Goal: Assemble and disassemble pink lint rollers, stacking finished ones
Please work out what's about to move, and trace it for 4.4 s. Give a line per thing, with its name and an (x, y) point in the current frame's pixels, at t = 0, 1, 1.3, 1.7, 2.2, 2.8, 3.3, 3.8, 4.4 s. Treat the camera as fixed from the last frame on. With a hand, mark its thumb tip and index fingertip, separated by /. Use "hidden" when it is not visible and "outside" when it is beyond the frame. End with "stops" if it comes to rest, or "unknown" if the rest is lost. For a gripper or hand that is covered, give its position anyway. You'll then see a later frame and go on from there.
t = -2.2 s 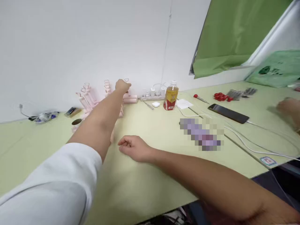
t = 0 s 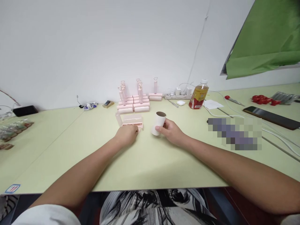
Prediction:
white adhesive roll: (158, 124) (154, 136) (154, 137) (154, 133) (154, 133) (155, 133) (156, 130) (159, 127) (157, 123)
pink round end cap: hidden (146, 125) (148, 126) (150, 122) (151, 121) (151, 122) (153, 118) hidden hidden
pink heart-loop handle cap: hidden hidden hidden hidden (128, 132) (140, 130) stops
left hand: (136, 133)/(134, 138) (145, 126)/(141, 126) (147, 128)/(146, 128) (149, 137)/(149, 120) (127, 129)/(126, 130) (137, 127)/(135, 132) (128, 132)/(128, 135) (137, 121)/(140, 117) (144, 124)/(139, 130)
right hand: (155, 127)/(155, 124) (151, 142)/(156, 139) (151, 143)/(154, 139) (152, 139)/(155, 136) (152, 138)/(155, 135) (152, 138)/(155, 135) (154, 133)/(152, 120) (157, 123)/(159, 118) (160, 120)/(161, 116)

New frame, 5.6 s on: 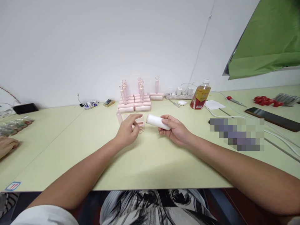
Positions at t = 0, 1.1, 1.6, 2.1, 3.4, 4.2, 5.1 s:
white adhesive roll: (158, 122) (158, 124) (154, 131) (154, 139) (164, 155) (163, 153) (161, 156)
pink round end cap: (148, 119) (147, 127) (147, 140) hidden hidden hidden hidden
pink roller head frame: (140, 125) (133, 116) (145, 122) (146, 138) (159, 164) (158, 162) (152, 164)
left hand: (137, 126)/(142, 117) (133, 121)/(131, 119) (147, 121)/(147, 122) (152, 125)/(148, 117) (147, 145)/(151, 146) (146, 143)/(149, 144) (158, 149)/(157, 141)
right hand: (161, 120)/(162, 118) (162, 120)/(164, 117) (157, 123)/(158, 123) (153, 130)/(152, 127) (160, 154)/(144, 140) (158, 153)/(143, 137) (154, 161)/(148, 124)

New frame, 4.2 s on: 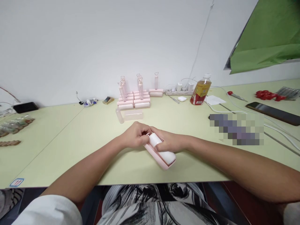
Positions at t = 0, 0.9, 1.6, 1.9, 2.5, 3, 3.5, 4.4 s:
clear roller handle tube: (120, 116) (120, 116) (120, 116) (120, 116) (120, 116) (116, 112) (142, 121) (138, 125)
white adhesive roll: (162, 149) (160, 152) (162, 133) (162, 131) (163, 138) (162, 135) (163, 138) (157, 127)
pink roller head frame: (157, 157) (153, 160) (154, 133) (156, 133) (158, 141) (156, 137) (157, 141) (158, 144)
pink heart-loop handle cap: (140, 128) (140, 128) (140, 128) (141, 127) (153, 130) (156, 126) (155, 128) (154, 132)
left hand: (145, 139)/(148, 140) (157, 145)/(157, 137) (138, 121)/(140, 120) (139, 130)/(143, 127) (151, 127)/(147, 124) (123, 112)/(118, 115) (140, 112)/(139, 117) (144, 121)/(144, 127)
right hand: (158, 149)/(142, 134) (154, 156)/(147, 120) (155, 129)/(156, 112) (156, 128)/(156, 115) (154, 131)/(155, 134) (157, 126)/(161, 128) (154, 130)/(161, 132) (153, 135)/(161, 141)

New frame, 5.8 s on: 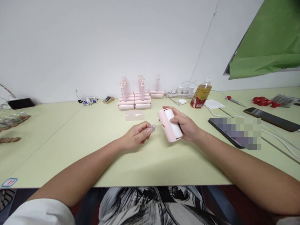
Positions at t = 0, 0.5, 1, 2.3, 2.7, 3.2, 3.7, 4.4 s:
white adhesive roll: (173, 124) (170, 128) (165, 130) (164, 122) (158, 119) (159, 120) (158, 120) hidden
pink roller head frame: (165, 126) (162, 131) (159, 133) (158, 127) (152, 123) (154, 124) (153, 124) (156, 122)
translucent pink roller cover: (134, 116) (134, 116) (134, 116) (147, 106) (165, 111) (167, 111) (166, 112) (159, 121)
left hand: (152, 129)/(150, 134) (154, 134)/(154, 136) (155, 136)/(152, 143) (153, 131)/(153, 132) (150, 126)/(150, 129) (151, 127)/(151, 129) (151, 127)/(151, 129) (154, 124)/(151, 124)
right hand: (170, 120)/(163, 108) (165, 124)/(160, 112) (160, 129)/(158, 114) (151, 111)/(152, 107) (168, 121)/(166, 107) (169, 119)/(168, 107) (167, 123)/(165, 110) (159, 129)/(154, 119)

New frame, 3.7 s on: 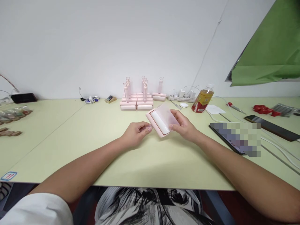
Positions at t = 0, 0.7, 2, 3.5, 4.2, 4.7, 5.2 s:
clear roller handle tube: (150, 128) (150, 133) (162, 89) stops
pink roller head frame: (154, 126) (157, 124) (159, 97) stops
pink heart-loop handle cap: hidden (143, 141) (164, 79) stops
translucent pink roller cover: (168, 115) (160, 123) (158, 101) stops
pink lint roller with heart handle: hidden hidden hidden (144, 114) (144, 109) (143, 109) (169, 120)
pink lint roller with heart handle: (145, 101) (145, 101) (145, 101) (171, 111) (164, 112) stops
left hand: (152, 129)/(152, 130) (155, 125)/(152, 126) (158, 138)/(156, 139) (144, 120)/(143, 109) (146, 102)/(144, 103) (144, 123)/(143, 116) (149, 126)/(148, 101)
right hand: (168, 125)/(166, 113) (160, 131)/(155, 121) (163, 100)/(163, 97) (166, 106)/(167, 107) (159, 106)/(160, 109) (164, 114)/(164, 107) (166, 119)/(162, 118)

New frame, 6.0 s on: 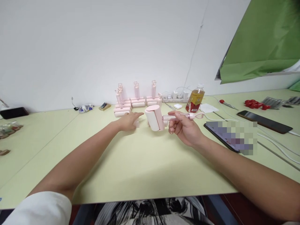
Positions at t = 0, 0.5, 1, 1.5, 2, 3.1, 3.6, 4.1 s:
pink lint roller with heart handle: (171, 117) (153, 143) (156, 164) (165, 158) (171, 156) stops
white adhesive roll: (152, 120) (136, 129) (148, 140) (139, 128) (143, 131) (144, 132) (142, 129) (152, 127)
translucent pink roller cover: (137, 122) (126, 124) stops
pink round end cap: hidden hidden hidden hidden (153, 135) (154, 136) (154, 133) (146, 136)
left hand: (134, 127)/(143, 115) (143, 131)/(143, 126) (152, 147)/(152, 142) (142, 133)/(143, 126) (141, 131)/(132, 124) (142, 133)/(132, 125) (140, 127)/(132, 125) (143, 128)/(139, 131)
right hand: (175, 112)/(170, 114) (158, 132)/(154, 126) (158, 142)/(157, 133) (156, 137)/(156, 134) (154, 136)/(149, 129) (154, 139)/(148, 132) (155, 138)/(148, 128) (160, 126)/(155, 126)

